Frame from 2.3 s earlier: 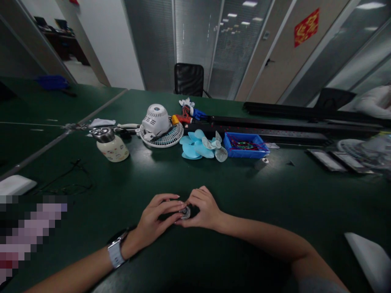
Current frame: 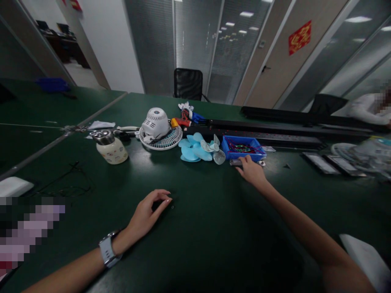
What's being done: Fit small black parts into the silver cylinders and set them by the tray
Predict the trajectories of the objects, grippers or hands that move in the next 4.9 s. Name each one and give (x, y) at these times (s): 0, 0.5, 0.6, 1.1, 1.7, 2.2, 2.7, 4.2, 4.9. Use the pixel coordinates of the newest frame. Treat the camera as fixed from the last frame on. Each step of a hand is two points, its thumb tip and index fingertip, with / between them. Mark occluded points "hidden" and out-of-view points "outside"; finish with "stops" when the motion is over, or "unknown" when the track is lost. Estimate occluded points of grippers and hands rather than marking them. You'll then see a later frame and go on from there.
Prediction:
silver metal cylinder: (236, 163) (242, 164) (244, 166) stops
silver metal cylinder: (261, 164) (261, 164) (261, 164) (261, 164) (261, 164) hidden hidden (202, 206) (218, 192)
left hand: (168, 201)/(169, 194) (167, 200)/(169, 194) (163, 198)/(163, 189) (110, 193)/(85, 180) (138, 207)/(142, 195) (137, 214)/(143, 206) (139, 213)/(145, 206) (196, 207)/(205, 196) (176, 212)/(178, 188)
right hand: (237, 167)/(240, 160) (246, 164)/(244, 162) (247, 163)/(244, 162) (243, 164)/(242, 157) (175, 212)/(169, 204) (240, 158)/(239, 157) (250, 156)/(250, 156) (192, 214)/(193, 206) (215, 199)/(214, 188)

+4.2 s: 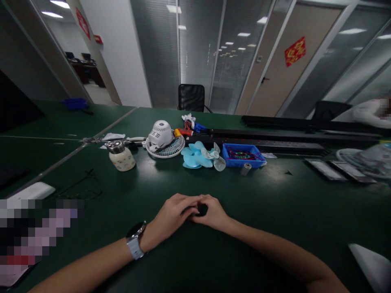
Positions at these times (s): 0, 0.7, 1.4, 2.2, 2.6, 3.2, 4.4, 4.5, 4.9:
silver metal cylinder: (246, 169) (246, 169) (246, 169) (246, 169) (246, 169) (246, 169) (186, 217) stops
silver metal cylinder: (201, 209) (217, 197) (258, 173) stops
left hand: (195, 210)/(204, 200) (177, 215)/(180, 193) (168, 196)/(170, 203) (166, 198)/(163, 213) (167, 197)/(162, 213) (168, 198)/(165, 212) (179, 216)/(182, 217) (175, 213)/(173, 220) (177, 204)/(176, 199)
right hand: (192, 218)/(194, 210) (214, 204)/(214, 193) (238, 183)/(245, 169) (262, 164)/(264, 164) (266, 164)/(269, 164) (261, 166)/(267, 164) (181, 223)/(189, 211) stops

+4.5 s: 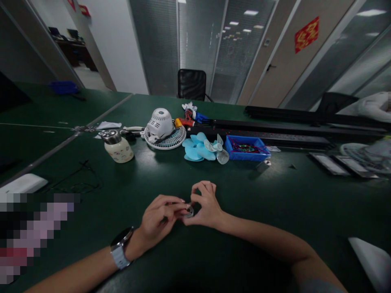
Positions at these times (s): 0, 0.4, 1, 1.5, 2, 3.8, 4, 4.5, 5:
silver metal cylinder: (189, 212) (190, 210) (202, 194) (205, 191) (201, 192) (200, 192) (200, 189) (217, 181) (249, 163)
left hand: (177, 209)/(176, 216) (179, 198)/(178, 193) (171, 187)/(170, 185) (171, 188)/(171, 186) (170, 191)/(171, 190) (171, 193)/(171, 190) (173, 191)/(172, 188) (173, 195)/(172, 188) (173, 196)/(173, 189)
right hand: (182, 219)/(192, 206) (183, 217)/(195, 206) (193, 201)/(199, 192) (206, 175)/(202, 182) (207, 173)/(196, 180) (201, 191)/(190, 180) (199, 189)/(193, 179) (212, 180)/(216, 172) (244, 159)/(246, 154)

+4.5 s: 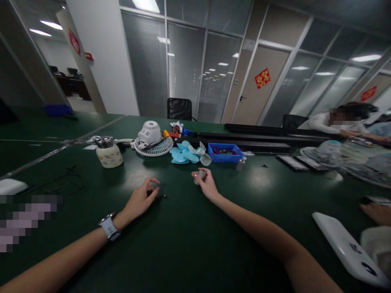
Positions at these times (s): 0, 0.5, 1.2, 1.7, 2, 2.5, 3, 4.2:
silver metal cylinder: (200, 177) (228, 163) stops
silver metal cylinder: (241, 164) (241, 164) (241, 164) hidden hidden hidden (241, 166) (184, 195)
left hand: (159, 189)/(159, 184) (159, 189)/(160, 185) (157, 187)/(158, 183) (158, 188)/(159, 184) (158, 188)/(159, 184) (158, 190)/(159, 184) (158, 189)/(159, 184) (166, 196)/(161, 188)
right hand: (195, 175)/(199, 169) (223, 159)/(225, 156) (160, 198)/(161, 195) (232, 157)/(231, 158) (232, 157)/(230, 158) (230, 158)/(229, 160) (236, 165)/(240, 165) (178, 202)/(179, 192)

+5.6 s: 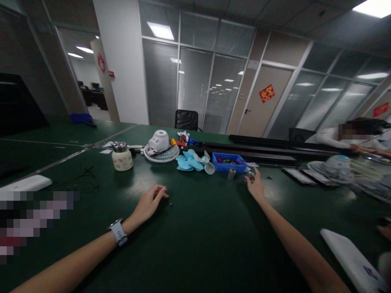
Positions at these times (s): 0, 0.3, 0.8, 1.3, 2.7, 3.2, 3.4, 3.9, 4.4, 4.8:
silver metal cylinder: (232, 174) (232, 174) (232, 174) (232, 174) (232, 174) (232, 174) (233, 174) (194, 197) (184, 209) (187, 209)
small black ring: (170, 204) (170, 204) (170, 202) (176, 198) hidden hidden hidden hidden hidden hidden
left hand: (165, 189)/(166, 191) (165, 189)/(166, 191) (163, 189)/(165, 192) (165, 189)/(166, 193) (166, 191)/(166, 193) (166, 191)/(166, 193) (167, 192)/(167, 193) (176, 202)/(177, 192) (185, 204)/(181, 195) (173, 208)/(170, 201)
right hand: (247, 177)/(255, 168) (245, 176)/(256, 167) (170, 205)/(170, 197) (178, 199)/(177, 196) (250, 171)/(251, 171) (228, 173)/(234, 171) (229, 173)/(234, 171) (190, 204)/(193, 192) (182, 215)/(187, 207) (186, 211)/(186, 200)

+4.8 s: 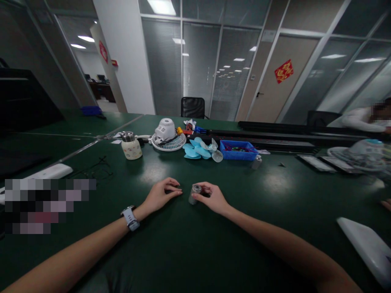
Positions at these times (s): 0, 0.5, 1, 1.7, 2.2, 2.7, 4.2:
silver metal cylinder: (195, 194) (201, 186) (207, 189) (199, 187) (234, 162) (239, 162) (238, 163)
left hand: (181, 193)/(179, 187) (181, 187)/(181, 184) (176, 180)/(172, 194) stops
right hand: (194, 196)/(194, 186) (203, 176)/(198, 180) (209, 175)/(201, 178) (196, 196)/(203, 174) (227, 163)/(235, 154) (229, 163)/(240, 151) (241, 154)/(241, 156)

